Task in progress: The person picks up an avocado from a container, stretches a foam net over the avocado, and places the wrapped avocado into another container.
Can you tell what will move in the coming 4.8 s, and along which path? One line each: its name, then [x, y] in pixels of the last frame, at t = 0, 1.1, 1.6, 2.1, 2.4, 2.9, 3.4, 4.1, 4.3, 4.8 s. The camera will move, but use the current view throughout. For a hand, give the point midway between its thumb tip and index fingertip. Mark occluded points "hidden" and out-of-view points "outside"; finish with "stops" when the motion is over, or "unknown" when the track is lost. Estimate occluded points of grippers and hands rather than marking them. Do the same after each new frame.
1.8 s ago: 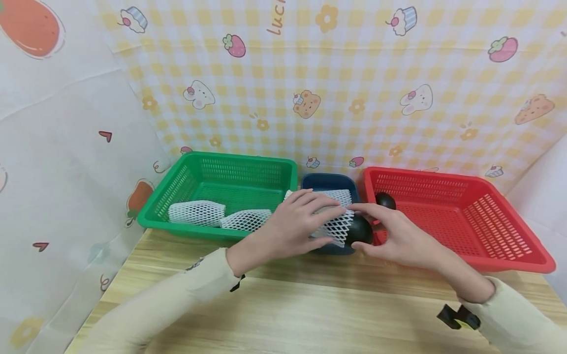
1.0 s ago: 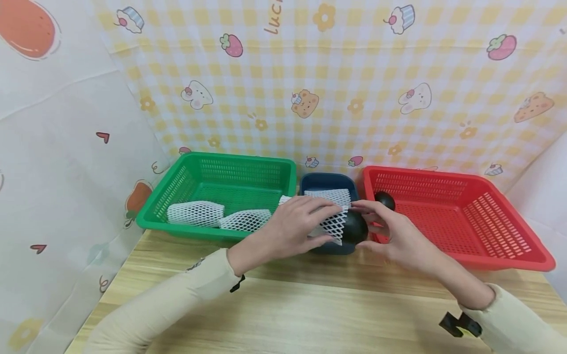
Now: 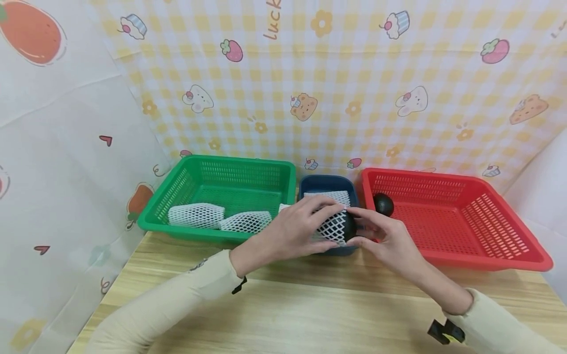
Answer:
dark avocado: [339, 227] [332, 222] [329, 225] [329, 226] [325, 227] [328, 229] [327, 226] [324, 227] [317, 225] [293, 215]
white foam net sleeve: [326, 225] [324, 220] [325, 223] [326, 226] [323, 227] [329, 229] [330, 226] [326, 227] [320, 225] [296, 215]
left hand: [338, 229] [338, 227] [340, 228] [339, 230] [338, 232] [342, 236] [330, 233] [323, 231] [317, 228] [292, 218]
right hand: [346, 229] [345, 229] [344, 228] [342, 230] [346, 228] [330, 228] [335, 226] [339, 232] [348, 236] [377, 239]

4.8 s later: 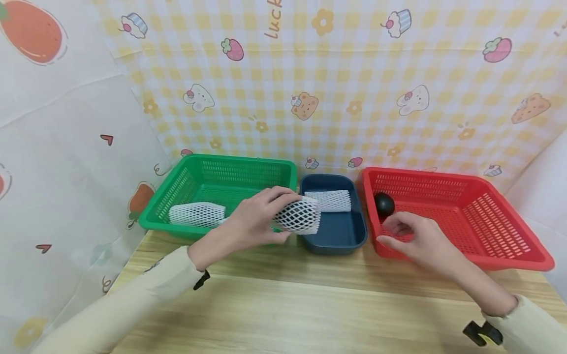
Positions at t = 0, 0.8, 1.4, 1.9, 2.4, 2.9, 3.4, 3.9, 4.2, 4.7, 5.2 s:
dark avocado: [294, 214] [246, 200] [227, 194] [236, 192] [243, 189] [248, 197] [251, 190] stops
white foam net sleeve: [298, 214] [250, 200] [230, 194] [241, 193] [247, 190] [250, 197] [250, 190] stops
left hand: [293, 217] [247, 201] [226, 195] [234, 191] [243, 188] [245, 191] [252, 190] [285, 207] [312, 229] [325, 252] [324, 249]
right hand: [378, 238] [385, 256] stops

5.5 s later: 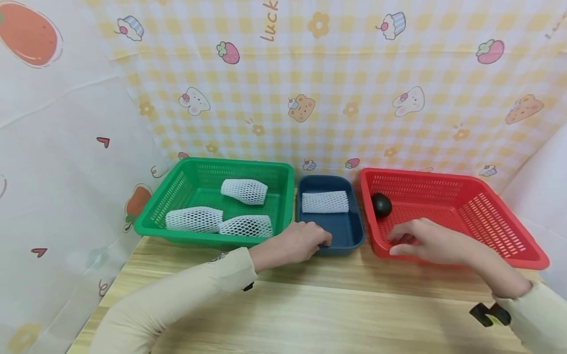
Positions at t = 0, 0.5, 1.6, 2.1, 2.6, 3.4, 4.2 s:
dark avocado: [381, 205] [381, 205] [381, 205] [381, 205] [381, 205] [386, 204] [399, 199]
right hand: [386, 252] [398, 224] [388, 200] [381, 199] [378, 202] [382, 203] [396, 198]

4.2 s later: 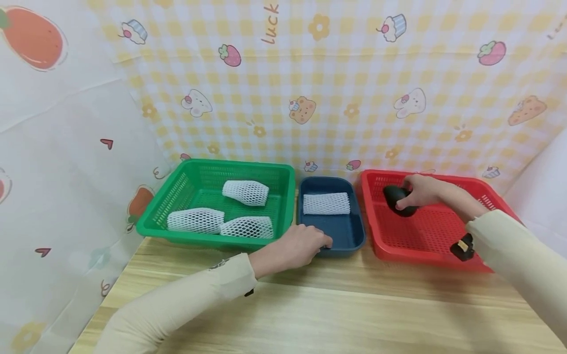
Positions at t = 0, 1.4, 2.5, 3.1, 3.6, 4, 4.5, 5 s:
dark avocado: [400, 201] [375, 238] [348, 286] [345, 296] stops
left hand: [322, 251] [322, 251] [322, 251] [322, 251] [322, 251] [329, 246] [343, 223] [345, 209]
right hand: [398, 199] [373, 244] [345, 291] [344, 302] stops

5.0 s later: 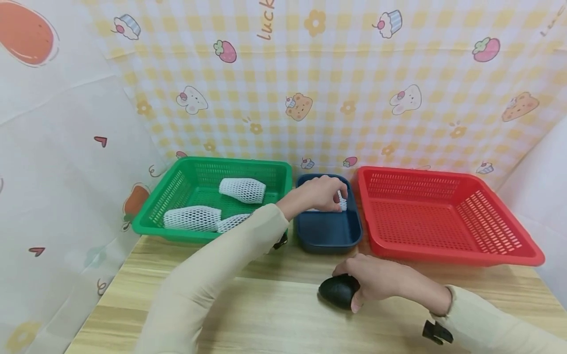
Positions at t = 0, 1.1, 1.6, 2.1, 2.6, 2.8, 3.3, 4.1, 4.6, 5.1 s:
white foam net sleeve: [331, 204] [331, 204] [331, 204] [327, 206] [327, 209] [326, 208] [331, 206] [335, 205] [329, 211] [313, 216]
left hand: [342, 206] [341, 196] [333, 195] [331, 198] [328, 204] [328, 204] [333, 202] [342, 199] [341, 204] [328, 208]
right hand: [340, 299] [340, 299] [340, 298] [339, 299] [339, 299] [339, 298] [338, 298] [338, 294] [340, 292] [348, 254]

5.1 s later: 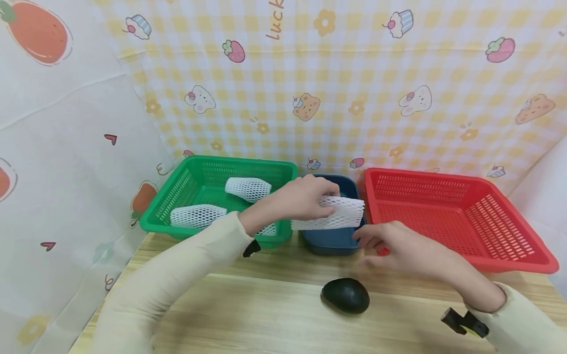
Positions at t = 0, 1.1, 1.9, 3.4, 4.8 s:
white foam net sleeve: [330, 214] [308, 226] [312, 224] [315, 217] [313, 218]
left hand: [334, 209] [312, 220] [320, 213] [286, 198] [284, 202]
right hand: [354, 255] [341, 240] [336, 246] [341, 245] [349, 234]

